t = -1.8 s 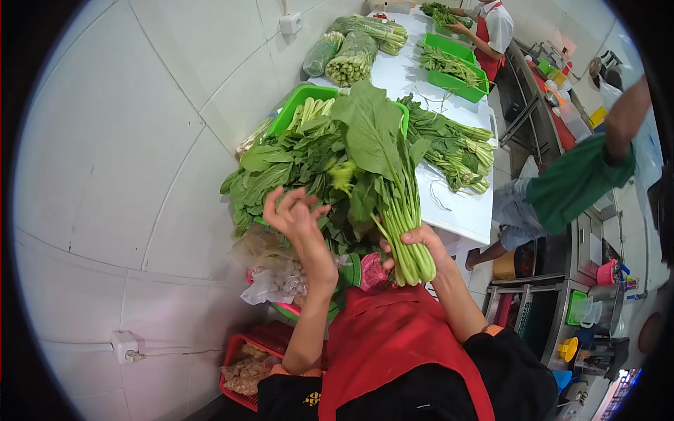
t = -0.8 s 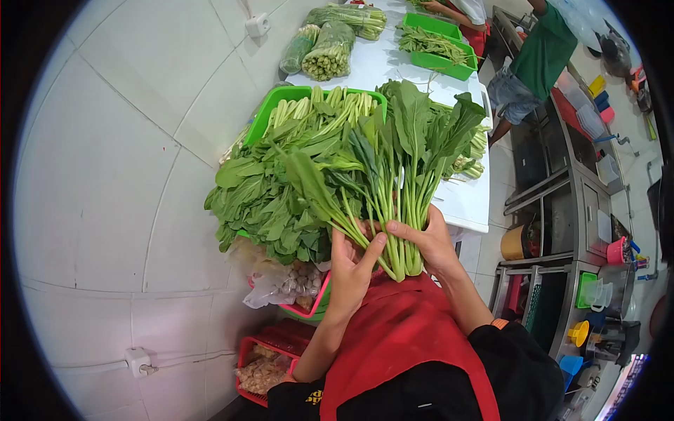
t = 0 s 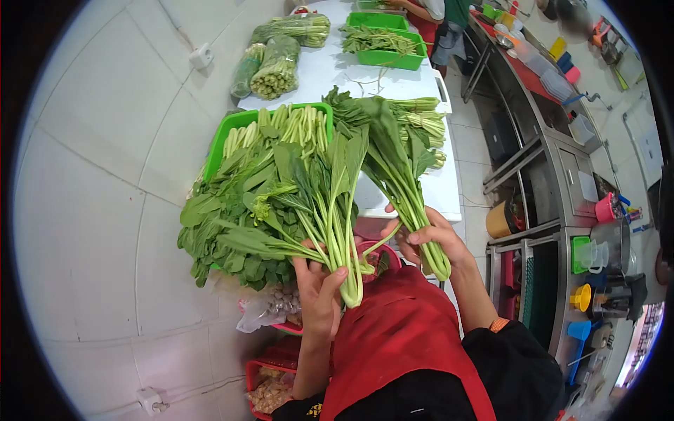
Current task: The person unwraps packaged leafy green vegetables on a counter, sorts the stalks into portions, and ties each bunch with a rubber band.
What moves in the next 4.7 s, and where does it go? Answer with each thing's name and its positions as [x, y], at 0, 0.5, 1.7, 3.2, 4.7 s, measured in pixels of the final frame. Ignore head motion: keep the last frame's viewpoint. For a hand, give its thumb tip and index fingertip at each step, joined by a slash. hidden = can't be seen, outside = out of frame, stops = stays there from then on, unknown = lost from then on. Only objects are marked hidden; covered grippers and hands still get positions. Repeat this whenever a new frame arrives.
bunch of leafy greens: [398, 179] [398, 139] hidden hidden hidden
flowering leafy green stalks: [321, 216] [340, 202] [402, 277] [432, 130] [444, 183]
left hand: [342, 267]/[317, 237] [363, 249]/[332, 215] [459, 266]/[410, 276] [439, 117]/[429, 119] [442, 168]/[438, 168]
right hand: [414, 235]/[386, 204] [413, 196]/[397, 172] [438, 240]/[420, 253] [443, 108]/[438, 113] [394, 74]/[393, 85]

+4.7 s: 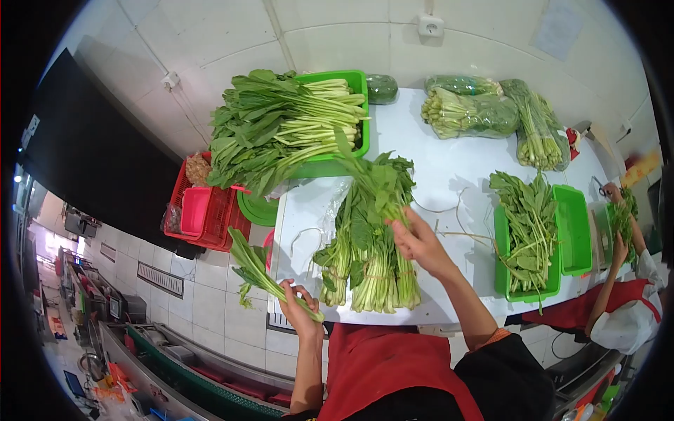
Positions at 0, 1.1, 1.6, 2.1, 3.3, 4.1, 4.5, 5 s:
flowering leafy green stalks: [263, 276] [272, 246] [288, 245] [335, 239] [339, 266] [306, 266] [307, 267] [305, 274]
left hand: [282, 280]/[291, 280] [277, 252]/[282, 237] [299, 253]/[293, 242] [337, 248]/[331, 236] [359, 266]/[329, 252] [337, 272]/[299, 246] [356, 283]/[319, 249] [349, 286]/[319, 254]
right hand: [396, 218]/[387, 222] [322, 274]/[319, 263] [327, 246]/[327, 227] [366, 232]/[373, 206] [442, 271]/[430, 276] [363, 289]/[367, 271] [370, 284]/[374, 273] [371, 270]/[368, 281]

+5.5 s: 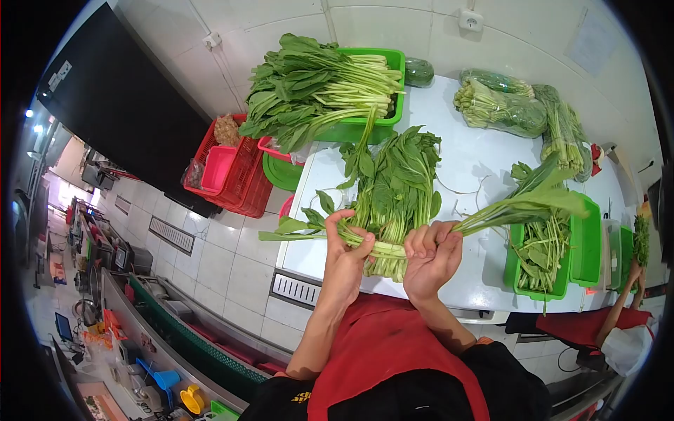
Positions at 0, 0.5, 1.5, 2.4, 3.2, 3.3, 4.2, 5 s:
flowering leafy green stalks: [348, 238] [323, 221] [333, 212] [249, 254] [255, 263] [253, 261] [352, 208] hidden
loose green leaves with stems: [505, 208] [438, 155] [423, 181] [343, 20] hidden hidden hidden hidden
bunch of leafy greens: hidden hidden hidden hidden hidden hidden [434, 190] [422, 198]
left hand: [372, 233]/[352, 208] [363, 220]/[347, 203] [366, 229]/[363, 220] [264, 251]/[265, 246] [270, 267]/[271, 262] [269, 264]/[271, 261] [377, 231]/[373, 201] [392, 254]/[375, 226]
right hand: [458, 227]/[439, 237] [410, 224]/[413, 225] [397, 229]/[404, 223] [360, 43]/[358, 32] [371, 136]/[354, 131] [377, 122]/[361, 122] [392, 243]/[387, 216] [425, 244]/[435, 237]

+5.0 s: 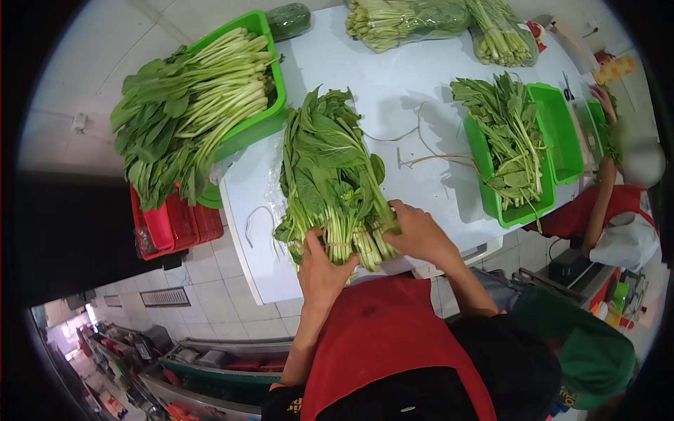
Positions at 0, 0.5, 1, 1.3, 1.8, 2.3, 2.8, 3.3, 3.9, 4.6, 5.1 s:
bunch of leafy greens: [358, 174] [365, 161] [271, 189] [260, 267] [216, 224] [225, 226] [211, 222] [204, 237] [178, 240] [222, 234] [235, 254]
left hand: [354, 253]/[322, 231] [361, 233]/[358, 219] [329, 177]/[324, 166] [336, 213]/[318, 219] [272, 215]/[270, 220] [265, 226]/[265, 231] [248, 228]/[249, 221] [224, 235]/[227, 233] [190, 226]/[195, 229] [204, 240]/[218, 216] [189, 248]/[200, 230]
right hand: [384, 227]/[392, 209] [421, 225]/[399, 193] [365, 238]/[369, 213] [356, 230]/[358, 220] [324, 252]/[326, 242] [297, 289]/[288, 281] [286, 263]/[277, 254] [289, 252]/[285, 242] [371, 213]/[363, 206] [269, 268]/[274, 241] [283, 291]/[274, 267]

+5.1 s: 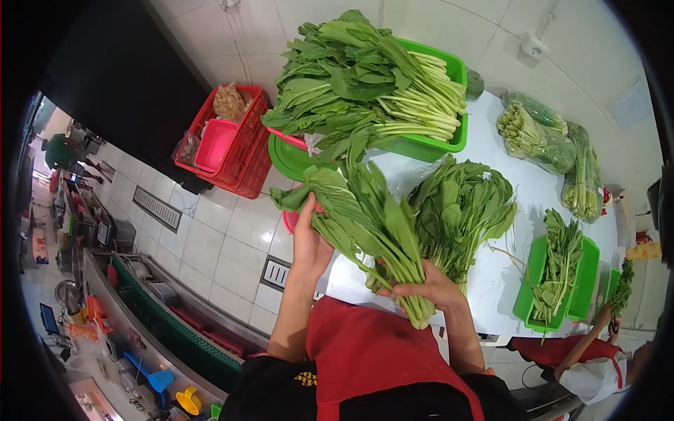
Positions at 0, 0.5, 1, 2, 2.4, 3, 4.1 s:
bunch of leafy greens: [369, 232] [363, 244] [320, 260] [381, 34] [416, 52] hidden hidden
tied bunch of broad-leaf greens: [479, 231] [479, 231] [479, 231] [479, 231] [479, 231] [489, 235] [392, 179]
left hand: [317, 193]/[333, 186] [309, 197]/[306, 189] [261, 228]/[291, 199] outside [373, 145]/[375, 140] [433, 302]/[433, 295] [433, 217]/[450, 203]
right hand: [394, 288]/[385, 264] [378, 297]/[376, 260] [386, 276]/[352, 249] [421, 61]/[407, 43] [485, 110]/[486, 101] [484, 286]/[488, 282] [436, 287]/[457, 259]

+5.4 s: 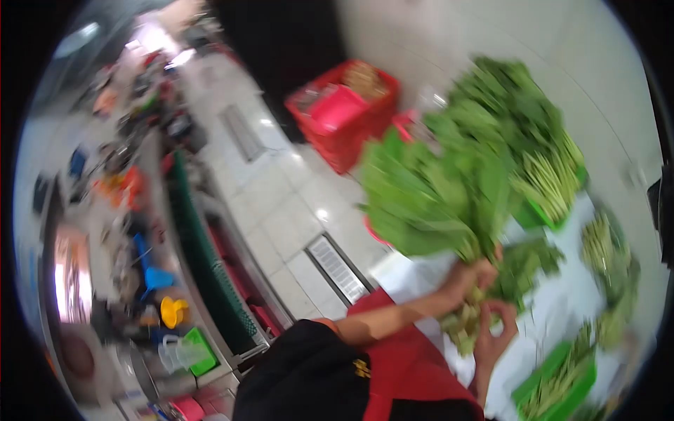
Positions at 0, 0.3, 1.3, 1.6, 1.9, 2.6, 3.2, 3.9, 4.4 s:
tied bunch of broad-leaf greens: [448, 221] [464, 226] [452, 216] [447, 231] [445, 211] [448, 210] [470, 223] [471, 212] [470, 219]
left hand: [492, 264]/[499, 259] [483, 254]/[486, 246] [487, 257]/[488, 263] [481, 272]/[482, 273] [470, 241]/[476, 232] [468, 252]/[462, 258] [474, 258]/[468, 258] [473, 255]/[477, 254] [477, 258]/[481, 250]
right hand: [484, 306]/[488, 305] [474, 306]/[478, 306] [487, 300]/[495, 294] [480, 298]/[489, 295] [471, 298]/[471, 298] [466, 294]/[467, 289] [462, 316]/[461, 314] [466, 321]/[473, 310] [462, 313]/[465, 307]

